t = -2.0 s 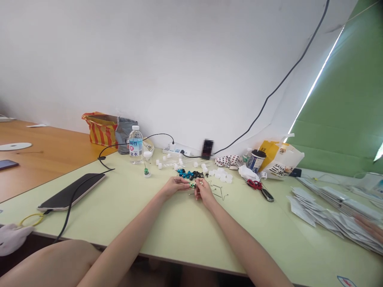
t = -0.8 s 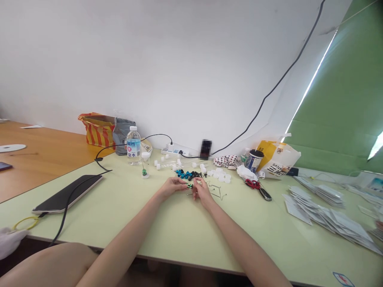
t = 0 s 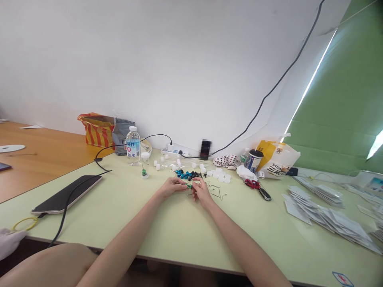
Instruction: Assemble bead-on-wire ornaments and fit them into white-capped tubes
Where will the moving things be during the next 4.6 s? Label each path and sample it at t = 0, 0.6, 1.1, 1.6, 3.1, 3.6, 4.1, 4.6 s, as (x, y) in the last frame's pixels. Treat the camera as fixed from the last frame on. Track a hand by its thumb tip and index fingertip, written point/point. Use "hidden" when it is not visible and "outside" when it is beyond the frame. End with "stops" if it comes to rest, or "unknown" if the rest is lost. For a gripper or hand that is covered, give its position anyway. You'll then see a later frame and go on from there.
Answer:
green bead ornament on wire: (190, 186) (190, 186) (190, 188) (187, 184) (206, 174) (206, 174) (202, 175) (195, 176)
clear plastic tube: hidden hidden hidden hidden (184, 173) (190, 174) stops
left hand: (186, 187)/(184, 185) (186, 187)/(185, 185) (186, 187)/(186, 187) (186, 181)/(184, 182) (179, 174)/(180, 171) (186, 175)/(187, 173) stops
right hand: (192, 182)/(193, 180) (192, 182)/(193, 181) (191, 183)/(193, 181) (191, 183)/(195, 176) (218, 169)/(212, 170) (224, 169)/(217, 168) (222, 167)/(214, 166) (213, 169)/(208, 170)

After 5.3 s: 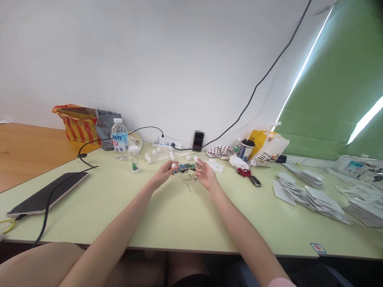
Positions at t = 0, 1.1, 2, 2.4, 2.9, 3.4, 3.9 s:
clear plastic tube: (184, 167) (183, 167) (169, 159) (169, 159) (170, 162) (174, 165) (179, 170)
left hand: (177, 166)/(179, 164) (175, 166)/(177, 164) (170, 167)/(166, 163) (168, 164)/(170, 162) (170, 166)/(171, 164) (174, 171)/(172, 169) (179, 177)/(177, 174)
right hand: (203, 162)/(200, 160) (197, 167)/(199, 166) (199, 170)/(199, 170) (191, 178)/(191, 175) (191, 183)/(188, 183) (210, 178)/(210, 177) (207, 169)/(205, 170)

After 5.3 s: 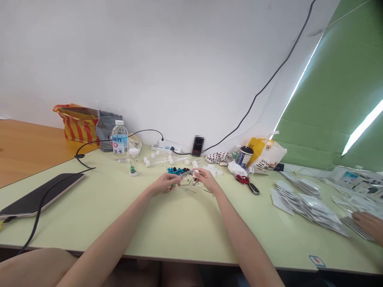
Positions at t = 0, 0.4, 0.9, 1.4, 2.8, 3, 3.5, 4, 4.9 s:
clear plastic tube: (183, 179) (184, 182) (186, 183) (185, 171) (146, 165) stops
white tube cap: (195, 171) (195, 174) (199, 177) (194, 166) (148, 156) stops
left hand: (182, 178)/(180, 186) (185, 181)/(182, 188) (190, 186)/(186, 191) (186, 175)/(183, 178) (157, 166)/(158, 155) (167, 174)/(172, 166) (176, 181)/(181, 172) (181, 179)/(182, 175) (182, 183)/(183, 181)
right hand: (195, 173)/(192, 171) (196, 171)/(193, 175) (195, 174)/(197, 179) (198, 168)/(195, 164) (178, 178)/(178, 169) (175, 178)/(173, 173) (176, 178)/(175, 176) (201, 174)/(200, 175) (194, 171)/(193, 174)

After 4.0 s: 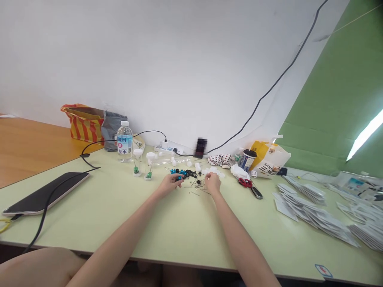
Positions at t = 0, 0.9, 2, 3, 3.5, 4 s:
right hand: (204, 176)/(203, 177) (197, 173)/(196, 176) (193, 176)/(191, 178) (194, 194)/(194, 192) (196, 184)/(194, 183) (195, 186)/(194, 186)

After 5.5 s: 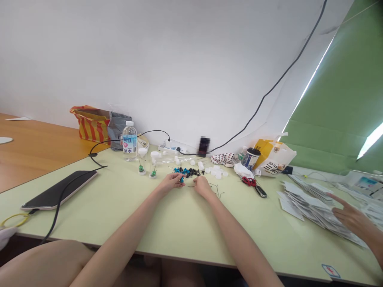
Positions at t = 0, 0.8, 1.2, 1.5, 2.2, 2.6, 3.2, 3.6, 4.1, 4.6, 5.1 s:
left hand: (183, 175)/(186, 177) (184, 175)/(186, 177) (185, 179)/(187, 179) (185, 179)/(187, 179) (186, 182)/(187, 180) stops
right hand: (196, 186)/(192, 185) (196, 179)/(191, 178) (190, 179)/(184, 178) (190, 179)/(185, 179) (191, 179)/(188, 181) (190, 179)/(189, 185) (191, 180)/(189, 182) (191, 178)/(189, 181) (191, 179)/(189, 183) stops

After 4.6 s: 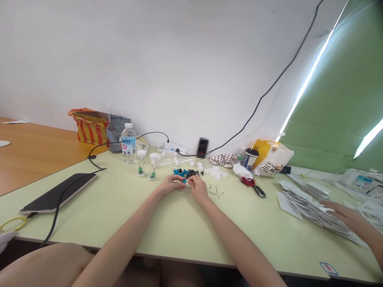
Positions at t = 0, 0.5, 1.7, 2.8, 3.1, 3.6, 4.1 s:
teal faceted bead: (184, 182) (184, 182) (179, 175) (179, 175) (179, 176) (182, 178) (182, 179)
thin metal wire pin: (186, 179) (186, 179) (178, 168) (177, 169) (177, 170) (181, 180) (182, 181)
left hand: (185, 184)/(186, 180) (186, 184)/(186, 181) (179, 175)/(181, 172) (180, 176)/(181, 173) (180, 177)/(181, 174) (181, 178)/(181, 177) (181, 179)/(181, 178)
right hand: (190, 181)/(188, 184) (190, 182)/(187, 185) (187, 193)/(189, 193) (187, 177)/(187, 177) (194, 176)/(193, 176) (181, 180)/(185, 181) (181, 182)/(184, 181)

